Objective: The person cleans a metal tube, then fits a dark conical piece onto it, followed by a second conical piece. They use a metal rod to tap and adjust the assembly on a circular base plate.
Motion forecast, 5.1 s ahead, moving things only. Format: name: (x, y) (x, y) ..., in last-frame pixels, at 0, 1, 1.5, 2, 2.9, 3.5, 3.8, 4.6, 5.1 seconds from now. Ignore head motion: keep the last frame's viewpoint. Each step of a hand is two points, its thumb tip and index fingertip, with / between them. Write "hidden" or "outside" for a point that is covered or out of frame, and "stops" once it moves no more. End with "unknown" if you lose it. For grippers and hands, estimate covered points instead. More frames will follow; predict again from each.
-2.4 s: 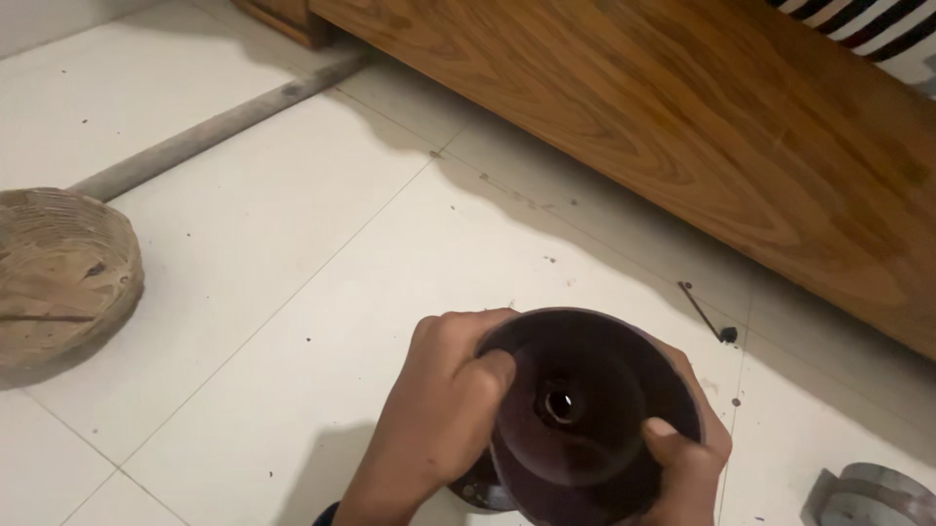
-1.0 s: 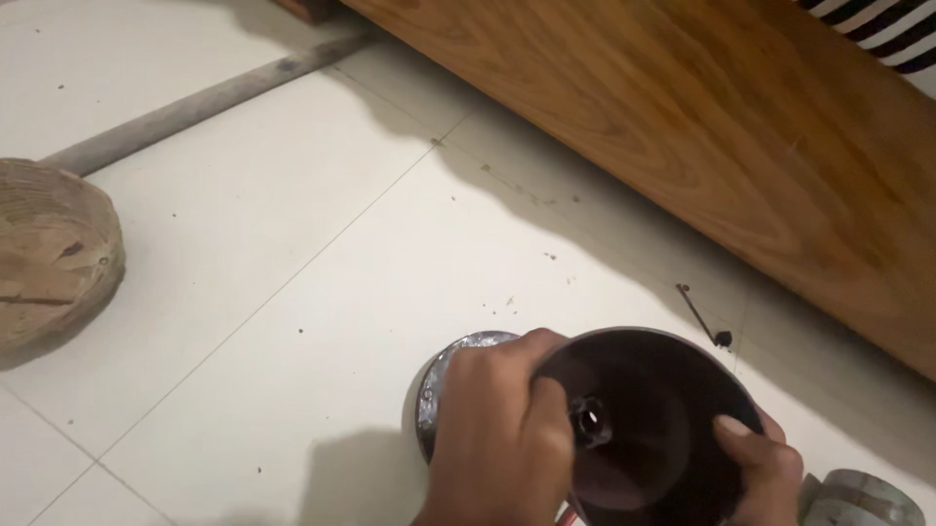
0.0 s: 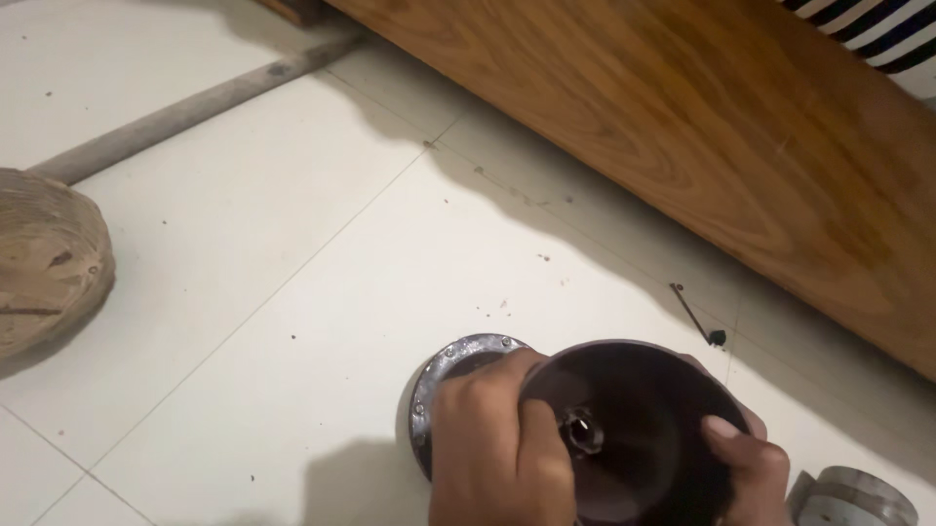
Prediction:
dark maroon conical cup: (636, 443) (600, 436) (599, 437) (567, 420) (579, 422) (552, 413) (541, 423) (589, 430) (588, 388)
left hand: (535, 408)/(536, 371) (549, 403)/(556, 383) (546, 374)/(550, 352) (514, 360)/(524, 368) (503, 348)/(521, 395) (549, 413)/(505, 318) (513, 419)/(506, 356) (547, 457)/(531, 397) (541, 454)/(536, 392)
right hand: (711, 416)/(669, 358) (659, 413)/(614, 354) (679, 385)/(627, 353) (617, 358)/(573, 352) (710, 398)/(649, 353) (597, 461)/(591, 441) (495, 500)/(640, 383) outside/(658, 362) (640, 473)/(711, 327)

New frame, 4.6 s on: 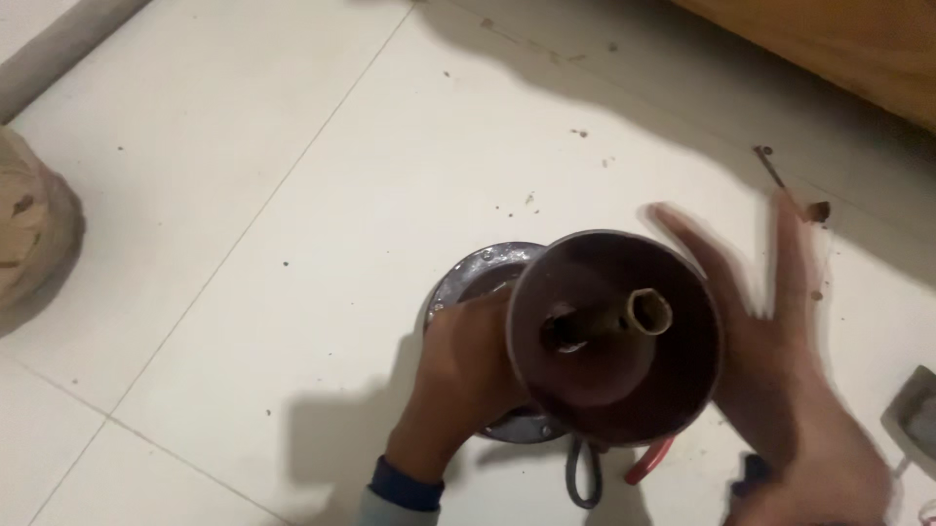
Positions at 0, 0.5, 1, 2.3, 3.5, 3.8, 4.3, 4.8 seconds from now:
dark maroon conical cup: (614, 338) (622, 282) (614, 323) (583, 217) (622, 315) stops
flat metal bracket with holes: hidden hidden hidden hidden (625, 234) (619, 208) (619, 207) (591, 195)
flat metal bracket with holes: hidden hidden hidden (613, 501) (733, 435) (754, 307) (640, 327) (643, 327)
left hand: (571, 363)/(551, 298) (564, 360)/(557, 292) (577, 352)/(566, 283) (575, 326)/(536, 279) (645, 229)/(687, 159) (641, 224)/(644, 220) (606, 191)/(649, 176) (572, 179)/(612, 175)
right hand: outside/(712, 247) (682, 381)/(797, 190) (811, 301)/(697, 218) (654, 378)/(652, 371) (722, 448)/(716, 429) (738, 328)/(742, 296) (657, 355)/(659, 317) (662, 355)/(667, 322)

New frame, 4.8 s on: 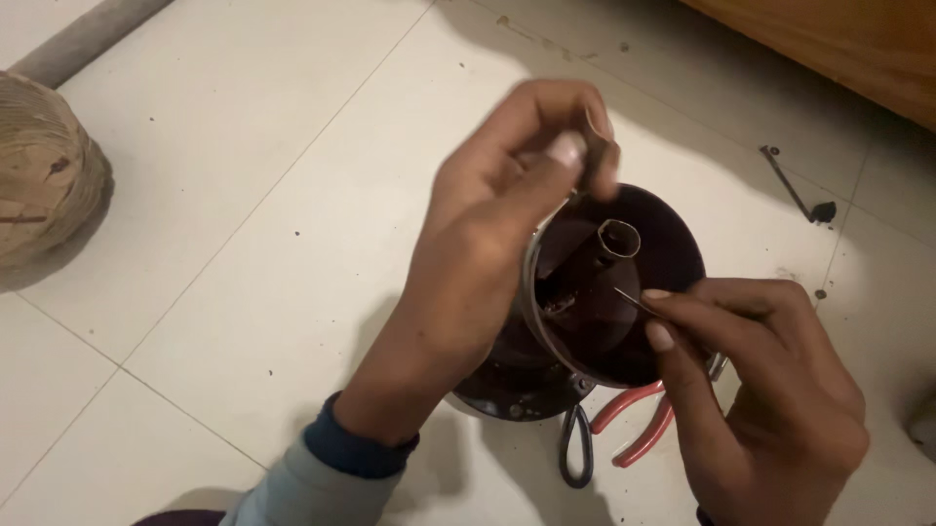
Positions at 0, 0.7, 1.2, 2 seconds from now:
flat metal bracket with holes: (589, 155) (618, 158) (619, 147) (621, 177)
left hand: (570, 136)/(611, 137) (593, 153)/(634, 176) (608, 133)/(634, 118) (610, 167)/(623, 110)
right hand: (659, 332)/(664, 296) (648, 332)/(674, 302) (665, 316)/(675, 288) (680, 304)/(704, 300)

